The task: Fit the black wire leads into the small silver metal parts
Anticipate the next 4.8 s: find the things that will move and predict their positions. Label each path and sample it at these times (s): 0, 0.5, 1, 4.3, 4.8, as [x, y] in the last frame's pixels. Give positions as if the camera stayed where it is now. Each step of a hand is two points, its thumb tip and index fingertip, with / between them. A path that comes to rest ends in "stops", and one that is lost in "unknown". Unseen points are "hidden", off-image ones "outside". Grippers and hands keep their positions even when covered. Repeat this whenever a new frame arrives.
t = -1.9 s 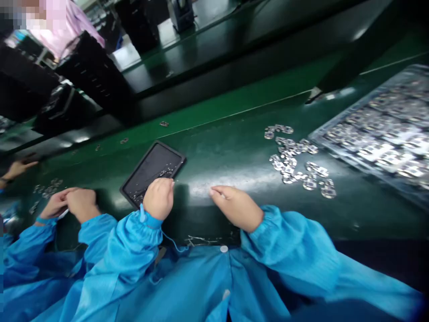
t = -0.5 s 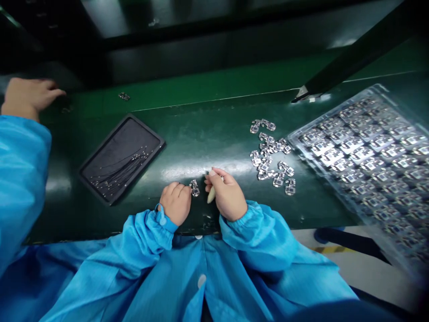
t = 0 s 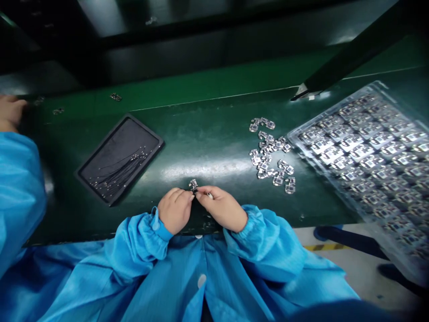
cream pointed plastic stick: [210, 196] [215, 214] [206, 184] hidden hidden
small silver metal part: [194, 186] [193, 187] [193, 188] [99, 97] [99, 97]
right hand: [198, 193]/[194, 190] [199, 193]/[197, 192] [214, 177]/[215, 165] [193, 196]/[192, 195] [195, 204]/[193, 200]

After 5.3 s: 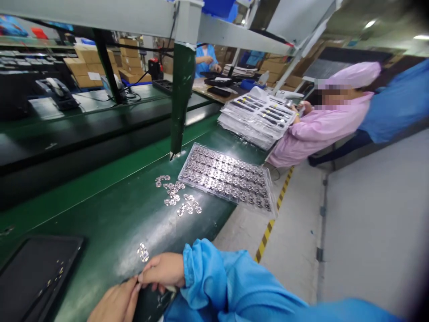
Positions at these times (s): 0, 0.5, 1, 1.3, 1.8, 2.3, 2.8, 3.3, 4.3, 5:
cream pointed plastic stick: [170, 288] [171, 289] [162, 252] [152, 246] [151, 247] [154, 246] [155, 247] [155, 247] hidden [153, 247]
thin black wire lead: [139, 280] [146, 278] [142, 259] [143, 260] [143, 260] [144, 259] [144, 260] [145, 258] hidden hidden
left hand: [134, 290]/[143, 280] [142, 284]/[146, 276] [141, 266]/[143, 264] [141, 265]/[142, 264] [142, 264]/[142, 263] [141, 264]/[142, 264] [142, 264]/[143, 262] [142, 265]/[143, 262] [134, 267]/[141, 264] [142, 263]/[143, 264]
right hand: [137, 285]/[142, 285] [147, 276]/[149, 284] [156, 233]/[156, 234] [157, 236]/[154, 230] [154, 240]/[151, 232] [161, 237]/[158, 230] [161, 238]/[158, 231] [159, 240]/[157, 232] [129, 253]/[134, 252] [154, 240]/[150, 237]

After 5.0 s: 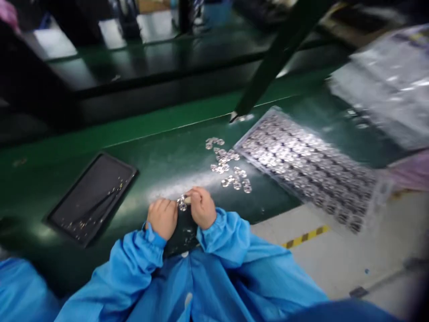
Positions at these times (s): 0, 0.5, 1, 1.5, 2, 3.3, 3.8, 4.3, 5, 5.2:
cream pointed plastic stick: [189, 199] [191, 200] [190, 201] [185, 201] [192, 192] hidden [195, 194] [191, 193] [196, 188] [197, 187]
small silver metal part: [182, 203] [178, 202] [178, 202] [180, 201] [180, 195] [115, 127] stops
small silver metal part: hidden hidden hidden hidden hidden [183, 198] [183, 198] [184, 198] [180, 197] [143, 143]
thin black wire lead: hidden hidden hidden hidden hidden [183, 210] [180, 200] [180, 200] hidden hidden
left hand: [175, 207]/[175, 208] [176, 208]/[176, 207] [176, 208]/[176, 207] [175, 209]/[175, 206] [171, 196]/[171, 196] [180, 215]/[181, 209] [178, 203]/[179, 202] [179, 202]/[178, 202] [174, 195]/[172, 197] [143, 165]/[134, 160]
right hand: [192, 195]/[188, 190] [198, 196]/[197, 189] [197, 196]/[197, 189] [185, 198]/[181, 194] [193, 177]/[188, 179] [185, 207]/[184, 217] [202, 182]/[198, 179] [196, 189]/[196, 182] [186, 178]/[181, 179] [200, 167]/[195, 168]

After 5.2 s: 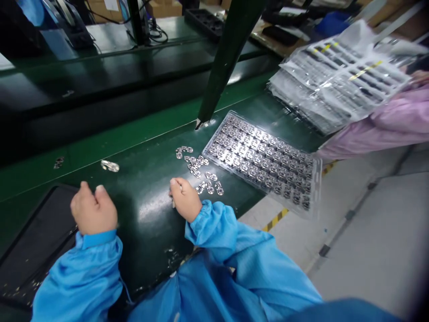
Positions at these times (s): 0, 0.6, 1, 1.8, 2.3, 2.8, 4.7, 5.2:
cream pointed plastic stick: [174, 202] hidden hidden hidden [175, 229] [160, 210] hidden hidden
small silver metal part: [110, 165] [12, 195] stops
small silver metal part: [179, 153] [173, 158] [158, 199] [148, 219] [149, 218] [150, 217] [48, 187] [48, 187]
small silver metal part: [187, 148] [187, 148] [187, 148] [187, 148] [187, 148] [187, 148] [150, 202] [150, 210]
thin black wire lead: hidden hidden [84, 235] [124, 233] [149, 222] [150, 218] hidden hidden
thin black wire lead: hidden hidden hidden hidden hidden hidden [85, 235] [95, 233]
left hand: [110, 192]/[100, 187] [74, 230]/[74, 231] [78, 240]/[81, 237] [116, 241]/[120, 236] [147, 228]/[151, 226] [148, 222]/[150, 221] [78, 240]/[83, 239] [88, 241]/[93, 237]
right hand: [173, 182]/[169, 182] [171, 166]/[173, 168] [159, 211]/[157, 210] [133, 231]/[132, 232] [162, 208]/[161, 213] [164, 204]/[162, 197] [148, 207]/[152, 208] [138, 224]/[139, 220]

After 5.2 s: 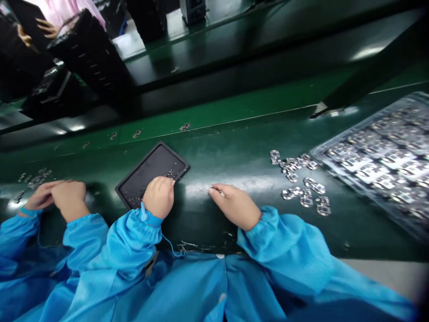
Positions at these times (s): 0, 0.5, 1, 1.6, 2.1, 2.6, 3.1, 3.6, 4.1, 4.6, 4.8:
cream pointed plastic stick: hidden [229, 222] [231, 233] [239, 195] [233, 193] [232, 193] [232, 194] [231, 194] hidden hidden hidden
small silver metal part: [220, 184] [219, 192] [218, 200] [220, 195] [221, 195] [221, 194] [221, 194] [220, 194] [220, 194] [202, 124] [202, 124]
thin black wire lead: [176, 182] [201, 197] [213, 210] [215, 197] [215, 197] [215, 197] [215, 197] [214, 197] [212, 196] hidden hidden
left hand: [172, 184]/[173, 183] [194, 200]/[195, 200] [210, 212]/[212, 209] [213, 199]/[213, 200] [212, 199]/[213, 198] [213, 199]/[213, 198] [212, 199]/[213, 199] [212, 199]/[213, 199] [212, 201]/[213, 201] [195, 168]/[191, 160] [202, 185]/[200, 177]
right hand: [209, 190]/[208, 188] [211, 196]/[206, 203] [215, 210]/[209, 215] [253, 184]/[246, 177] [240, 190]/[241, 182] [239, 190]/[238, 182] [239, 190]/[238, 183] [238, 191]/[236, 183] [224, 183]/[217, 183] [279, 163]/[273, 162] [264, 160]/[259, 160]

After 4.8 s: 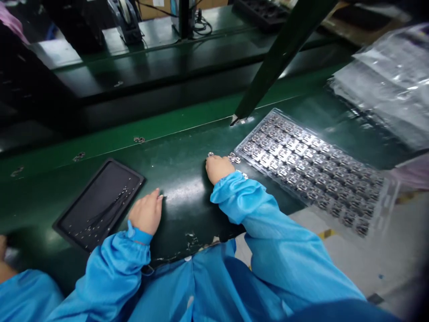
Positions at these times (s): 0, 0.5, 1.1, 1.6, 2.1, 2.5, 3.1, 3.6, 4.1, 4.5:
small silver metal part: [210, 156] [181, 206] [181, 205] [181, 209] [181, 210] [181, 209] [181, 209] [181, 209] [181, 209] hidden
thin black wire lead: hidden [169, 200] [176, 209] [177, 210] [176, 210] [176, 210] [176, 209] [176, 209] [177, 209] hidden
left hand: [160, 197]/[158, 190] [167, 204]/[167, 197] [173, 213]/[175, 210] [175, 213]/[176, 212] [174, 212]/[176, 209] stops
right hand: [208, 164]/[205, 164] [182, 206]/[176, 200] [183, 207]/[181, 206] [193, 196]/[191, 189] [196, 200]/[195, 194] [194, 203]/[194, 195] [175, 201]/[173, 206] [198, 196]/[196, 191] [193, 199]/[192, 193] [170, 204]/[169, 204]

